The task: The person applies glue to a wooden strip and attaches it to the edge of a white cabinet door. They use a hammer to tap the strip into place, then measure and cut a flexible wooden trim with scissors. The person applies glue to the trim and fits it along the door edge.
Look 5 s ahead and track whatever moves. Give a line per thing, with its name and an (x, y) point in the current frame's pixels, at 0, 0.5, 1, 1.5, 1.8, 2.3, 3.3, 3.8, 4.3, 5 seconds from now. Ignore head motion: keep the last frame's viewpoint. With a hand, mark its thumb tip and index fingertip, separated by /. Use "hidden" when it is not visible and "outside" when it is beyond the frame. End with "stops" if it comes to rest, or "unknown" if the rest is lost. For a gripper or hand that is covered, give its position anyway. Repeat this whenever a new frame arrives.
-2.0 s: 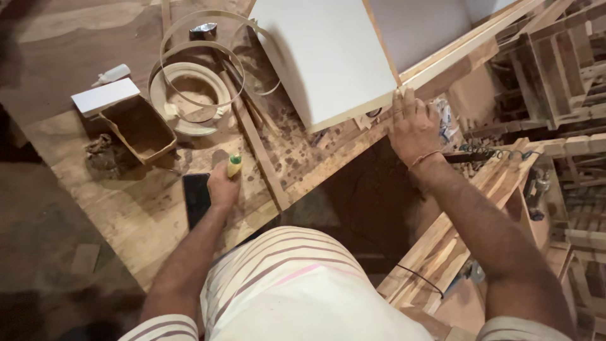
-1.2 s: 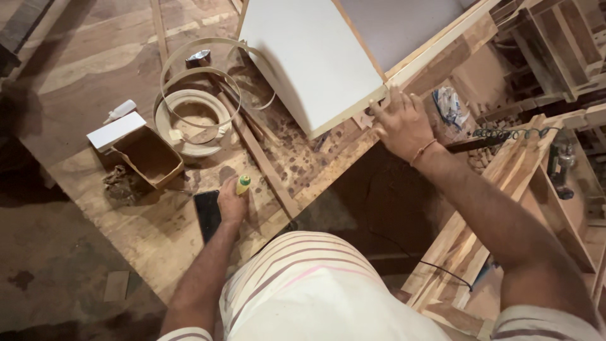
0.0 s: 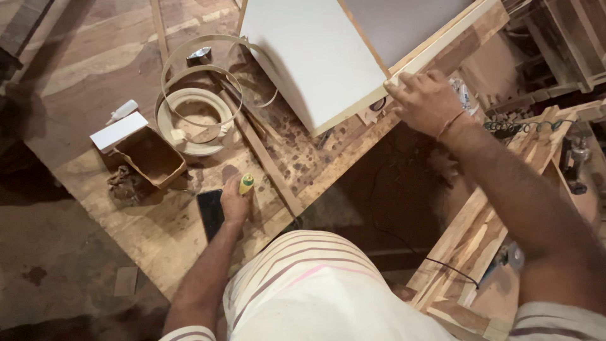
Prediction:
right hand: (394, 109)/(389, 82) (409, 100)/(392, 84) (408, 86)/(393, 75) (399, 87)/(389, 81) (400, 88)/(395, 82) (398, 88)/(389, 81) (401, 88)/(401, 74) (403, 85)/(406, 65) (397, 79)/(386, 79) (402, 85)/(379, 87)

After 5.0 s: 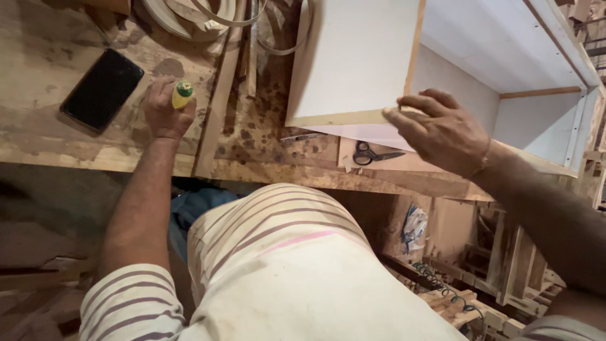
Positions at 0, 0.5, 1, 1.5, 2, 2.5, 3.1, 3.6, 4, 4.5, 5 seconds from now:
small yellow glue bottle with green cap: (182, 95) (184, 96) (182, 95) (188, 101) (225, 125) (210, 139) (208, 145) (211, 142) (182, 96) (165, 104) (168, 100)
left hand: (189, 95)/(181, 85) (191, 95)/(180, 84) (190, 94)/(180, 84) (192, 108)/(187, 94) (238, 150)/(235, 133) (207, 161)/(193, 146) (195, 161)/(188, 149) (206, 155)/(191, 142) (195, 107)/(186, 89) (172, 106)/(162, 91) (176, 102)/(165, 93)
right hand: (403, 127)/(383, 107) (400, 129)/(397, 99) (400, 135)/(400, 109) (401, 161)/(411, 160) (263, 138)/(274, 114) (233, 147)/(257, 124) (226, 160)/(234, 151) (231, 152)/(240, 147) (304, 172)/(322, 158) (387, 138)/(393, 108) (397, 130)/(394, 111)

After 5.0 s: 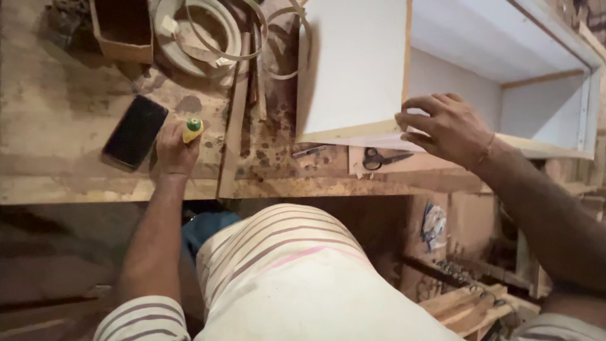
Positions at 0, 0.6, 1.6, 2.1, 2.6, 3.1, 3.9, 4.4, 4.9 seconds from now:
right hand: (403, 135)/(398, 119) (421, 122)/(402, 113) (440, 104)/(415, 101) (412, 128)/(400, 109) (417, 126)/(403, 110) (417, 136)/(400, 118) (422, 123)/(407, 109) (424, 125)/(411, 105) (443, 121)/(448, 106)

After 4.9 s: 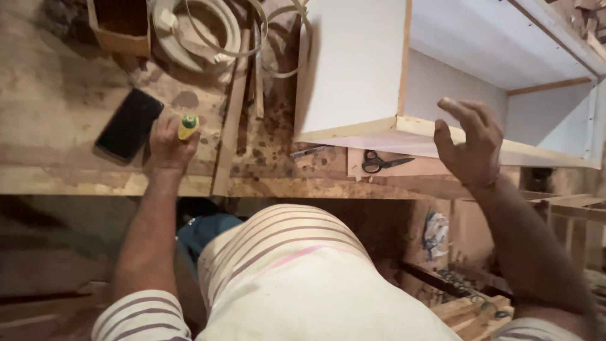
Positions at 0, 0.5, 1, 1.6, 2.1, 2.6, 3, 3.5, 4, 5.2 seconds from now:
left hand: (199, 128)/(185, 122) (200, 130)/(186, 118) (195, 139)/(181, 112) (193, 139)/(182, 112) (191, 142)/(187, 116) (191, 143)/(185, 116) (193, 142)/(184, 113) (193, 149)/(179, 113) (238, 208)/(241, 193) (281, 289)/(293, 275)
right hand: (441, 120)/(446, 104) (402, 182)/(410, 182) (392, 135)/(433, 124) (396, 134)/(435, 117) (393, 134)/(438, 127) (388, 129)/(428, 132) (370, 173)/(384, 175) (283, 236)/(287, 244) (289, 230)/(276, 223) (287, 279)/(277, 273)

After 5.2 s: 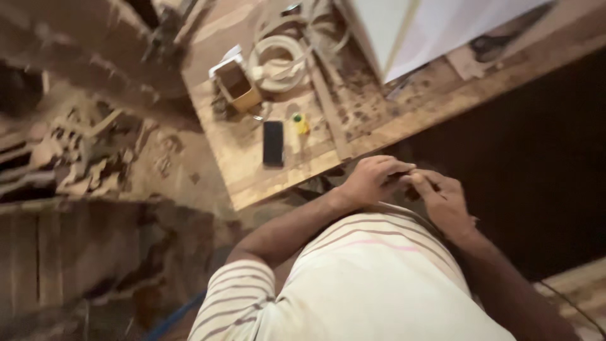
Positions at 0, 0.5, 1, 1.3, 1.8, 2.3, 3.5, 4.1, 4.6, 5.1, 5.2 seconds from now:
left hand: (407, 183)/(411, 168) (398, 175)/(400, 165) (394, 149)/(408, 136) (412, 130)/(413, 121) (456, 147)/(458, 137) (469, 146)/(483, 126) (428, 99)/(435, 82) (400, 105)/(400, 109) (396, 96)/(396, 101) (404, 104)/(399, 94) (405, 102)/(403, 97)
right hand: (414, 179)/(405, 180) (405, 175)/(397, 172) (399, 150)/(401, 154) (416, 131)/(408, 133) (463, 145)/(459, 155) (461, 143)/(465, 146) (435, 111)/(430, 107) (405, 112)/(403, 97) (439, 83)/(404, 98) (441, 91)/(407, 105) (439, 94)/(407, 105)

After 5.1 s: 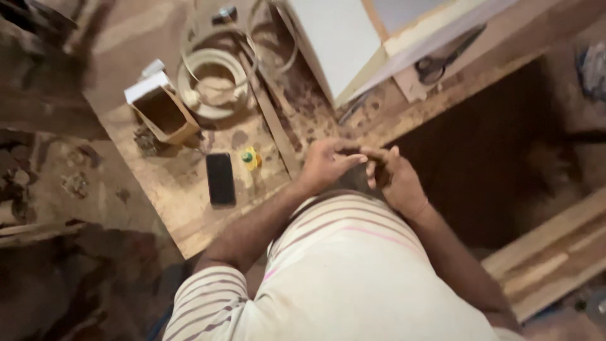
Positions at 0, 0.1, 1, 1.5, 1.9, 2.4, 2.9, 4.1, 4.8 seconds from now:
hammer with wooden handle: (258, 66) (258, 66) (258, 66) (258, 66) (258, 66) (258, 66) (258, 66) (257, 63) (258, 43)
left hand: (362, 158)/(356, 143) (364, 156)/(360, 147) (399, 200)/(394, 197) (408, 210)/(405, 205) (415, 210)/(408, 204) (417, 195)/(411, 201) (419, 209)/(420, 201) (287, 102)/(276, 100) (292, 77)/(296, 81)
right hand: (398, 145)/(363, 152) (396, 150)/(364, 153) (405, 188)/(398, 189) (417, 209)/(418, 206) (434, 217)/(429, 207) (467, 185)/(442, 192) (452, 185)/(430, 192) (403, 162)/(392, 164) (376, 167)/(375, 168)

